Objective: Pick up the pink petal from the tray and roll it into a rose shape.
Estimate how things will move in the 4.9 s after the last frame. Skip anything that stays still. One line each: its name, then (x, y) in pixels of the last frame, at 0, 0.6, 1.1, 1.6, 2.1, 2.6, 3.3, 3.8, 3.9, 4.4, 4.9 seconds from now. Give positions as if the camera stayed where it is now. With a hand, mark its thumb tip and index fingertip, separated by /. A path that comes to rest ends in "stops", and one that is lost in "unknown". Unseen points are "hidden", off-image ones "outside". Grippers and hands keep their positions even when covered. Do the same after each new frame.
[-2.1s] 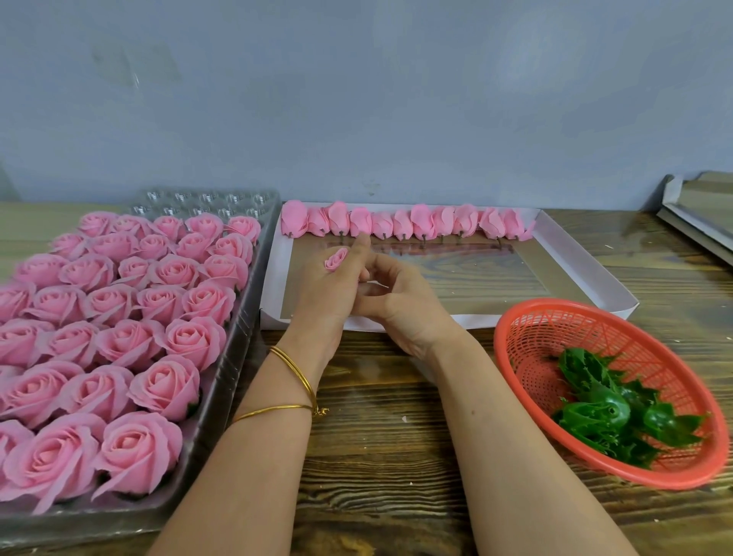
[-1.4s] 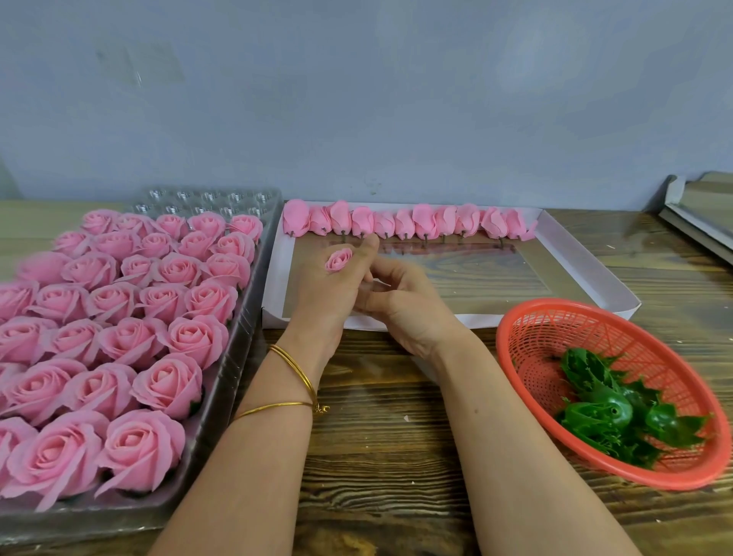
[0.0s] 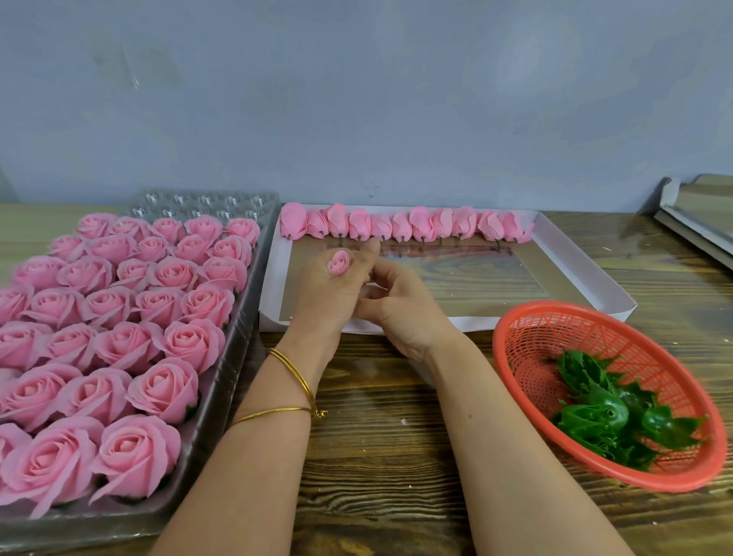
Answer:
pink rose bud: (339, 263) (345, 265) (347, 272) (347, 276) (347, 275) (343, 267) (333, 262) stops
left hand: (375, 236)/(378, 265) (372, 257)/(381, 271) (374, 259)/(386, 277) (378, 254)/(384, 280) (374, 258)/(383, 278) (373, 245)/(379, 269) (368, 238)/(378, 260) (370, 243)/(370, 267) (373, 247)/(370, 274) (359, 223)/(370, 271) (380, 241)/(373, 270)
right hand: (342, 313)/(337, 276) (360, 267)/(361, 260) (346, 263)/(345, 271) (344, 271)/(347, 275) (343, 269)/(344, 273) (360, 241)/(337, 265) (339, 313)/(341, 281) (340, 312)/(331, 289) (343, 310)/(332, 289) (338, 312)/(348, 281) (346, 300)/(333, 271)

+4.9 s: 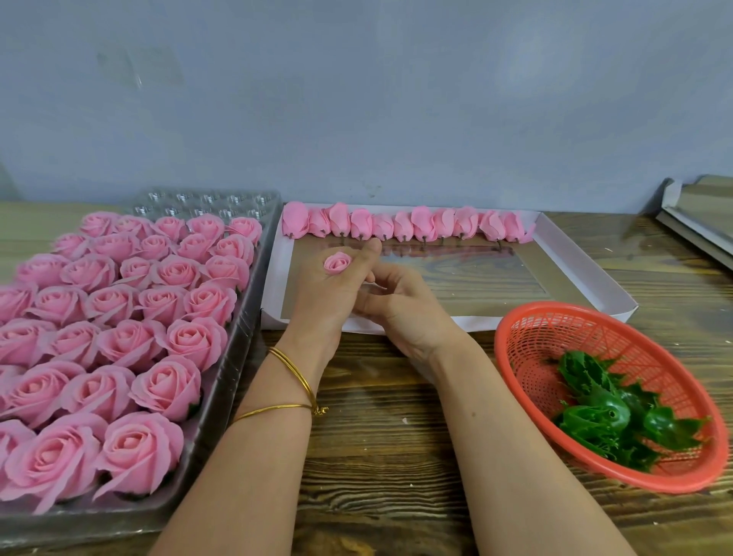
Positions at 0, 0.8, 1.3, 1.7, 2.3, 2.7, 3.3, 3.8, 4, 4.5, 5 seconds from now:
pink rose bud: (337, 263) (337, 260) (336, 262) (340, 262) (337, 262) (340, 262) (338, 258) (345, 262) (353, 271) stops
left hand: (382, 240)/(375, 270) (375, 236)/(379, 255) (360, 220)/(372, 270) (377, 237)/(380, 262) (362, 222)/(370, 269) (376, 236)/(374, 264) (369, 226)/(373, 263) (372, 238)/(380, 266) (373, 254)/(381, 278) (374, 247)/(379, 279) (374, 251)/(384, 274)
right hand: (348, 299)/(335, 270) (348, 300)/(340, 278) (342, 311)/(347, 283) (346, 305)/(337, 276) (341, 309)/(348, 280) (345, 301)/(332, 276) (342, 302)/(344, 278) (366, 280)/(359, 265) (354, 264)/(364, 257) (346, 265)/(352, 260) (350, 260)/(343, 263)

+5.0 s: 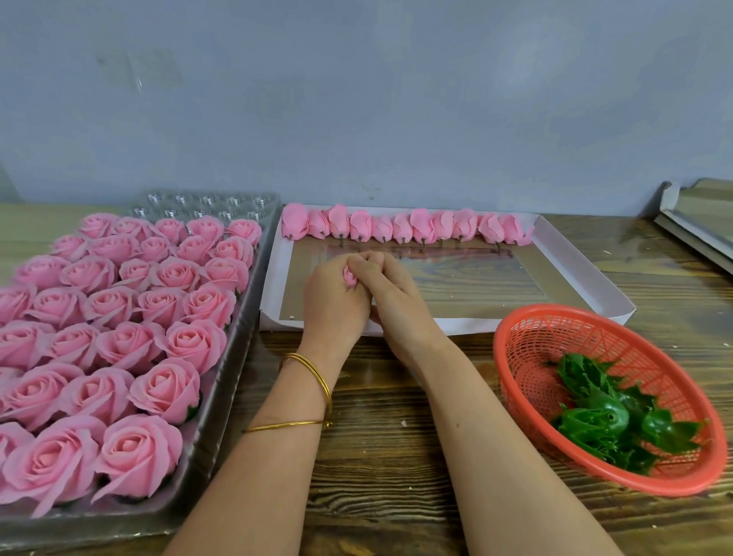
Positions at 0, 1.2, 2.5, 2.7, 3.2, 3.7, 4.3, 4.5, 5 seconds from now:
pink rose bud: (348, 276) (329, 260) (327, 261) (327, 261) (327, 262) (332, 260) (351, 274) stops
left hand: (373, 253)/(383, 276) (351, 227)/(367, 266) (360, 223)/(371, 257) (364, 227)/(366, 255) (352, 225)/(370, 258) (369, 237)/(371, 262) (378, 253)/(388, 275) (383, 252)/(396, 260) (380, 249)/(391, 270)
right hand: (349, 262)/(342, 265) (336, 313)/(338, 282) (334, 304)/(338, 283) (335, 299)/(329, 284) (334, 310)/(340, 282) (336, 301)/(330, 280) (351, 258)/(353, 261) (348, 265)/(349, 263) (345, 266)/(343, 266)

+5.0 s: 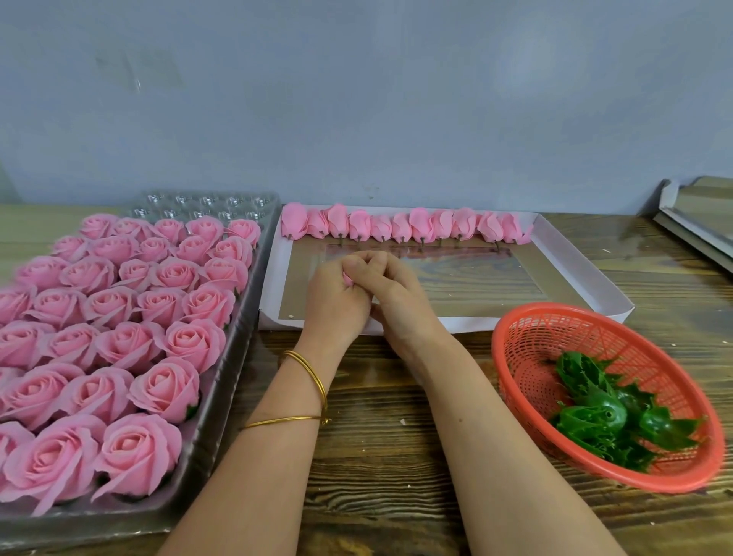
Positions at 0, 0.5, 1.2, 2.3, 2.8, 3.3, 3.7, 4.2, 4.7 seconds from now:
pink rose bud: (347, 279) (324, 262) (327, 262) (327, 263) (346, 277) (347, 280) (345, 270) stops
left hand: (379, 248)/(389, 270) (350, 232)/(364, 260) (366, 232)/(358, 269) (358, 232)/(362, 270) (373, 247)/(377, 280) (374, 253)/(383, 283) (361, 252)/(375, 281) (368, 241)/(354, 288) (368, 244)/(357, 287)
right hand: (343, 266)/(341, 266) (334, 309)/(338, 278) (334, 300)/(321, 283) (347, 295)/(337, 281) (344, 262)/(346, 271) (345, 271)/(348, 273) (359, 250)/(359, 273) (539, 270)/(539, 279) (524, 335)/(547, 337)

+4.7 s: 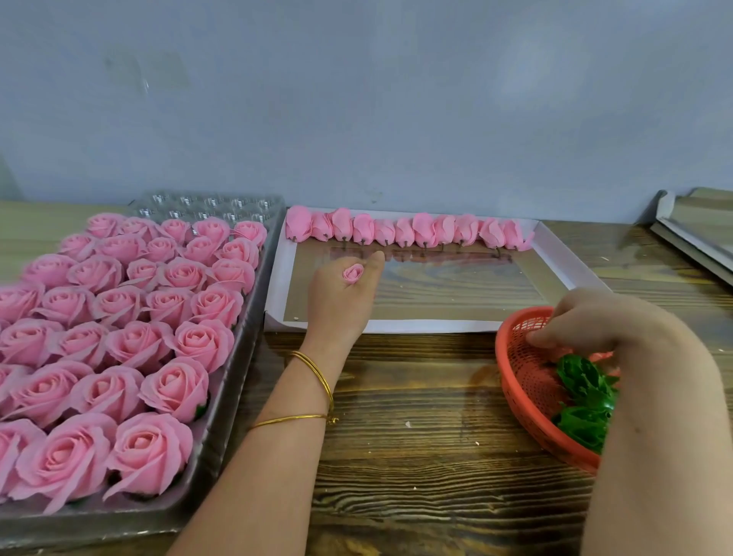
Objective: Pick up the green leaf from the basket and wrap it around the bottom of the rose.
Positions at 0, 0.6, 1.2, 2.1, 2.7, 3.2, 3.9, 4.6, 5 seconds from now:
pink rose bud: (353, 273) (353, 273) (353, 274) (354, 274) (354, 274) (352, 272) (347, 273) (341, 283) (344, 283)
green plastic leaf calyx: hidden (576, 378) (569, 350) (571, 337) (550, 307) (396, 247) (389, 267) (374, 286) (363, 288)
green plastic leaf calyx: hidden (569, 388) (563, 360) (563, 351) (551, 389) stops
left hand: (375, 247)/(362, 290) (377, 248)/(364, 291) (376, 250)/(361, 291) (376, 251)/(362, 292) (377, 251)/(365, 292) (373, 246)/(375, 290) (366, 246)/(382, 291) (326, 233)/(342, 264) (326, 232)/(344, 265)
right hand: (527, 340)/(549, 342) (547, 377)/(530, 361) (516, 325)/(546, 352) (530, 311)/(569, 345) (514, 288)/(522, 280) (397, 233)/(392, 233) (377, 273)/(381, 255) (364, 300)/(366, 269) (353, 306)/(351, 273)

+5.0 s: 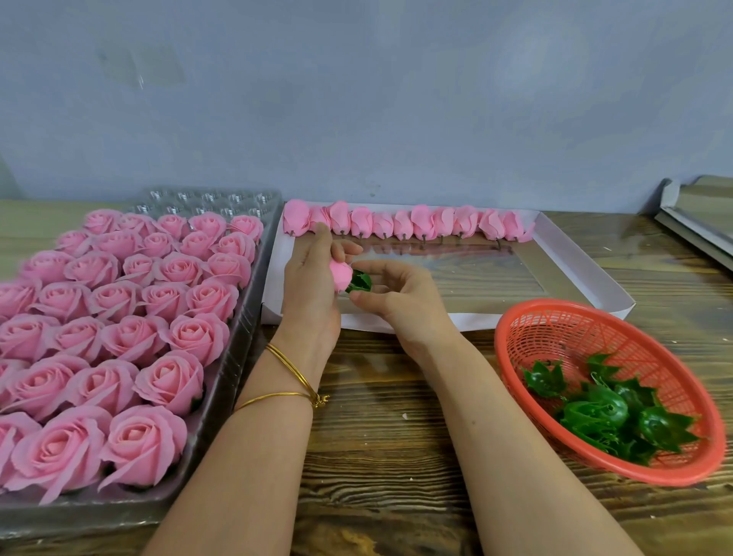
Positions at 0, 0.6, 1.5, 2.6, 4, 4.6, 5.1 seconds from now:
green plastic leaf calyx: (360, 281) (351, 283) (345, 285) (347, 283) (350, 281) stops
left hand: (322, 225)/(340, 257) (327, 226)/(345, 259) (320, 229)/(337, 259) (322, 225)/(343, 261) (324, 224)/(345, 261) (327, 227)/(365, 253) (338, 230)/(362, 266)
right hand: (350, 299)/(348, 266) (353, 298)/(353, 268) (345, 303)/(346, 276) (351, 295)/(349, 274) (355, 288)/(352, 269) (351, 296)/(351, 274) (349, 305)/(362, 276)

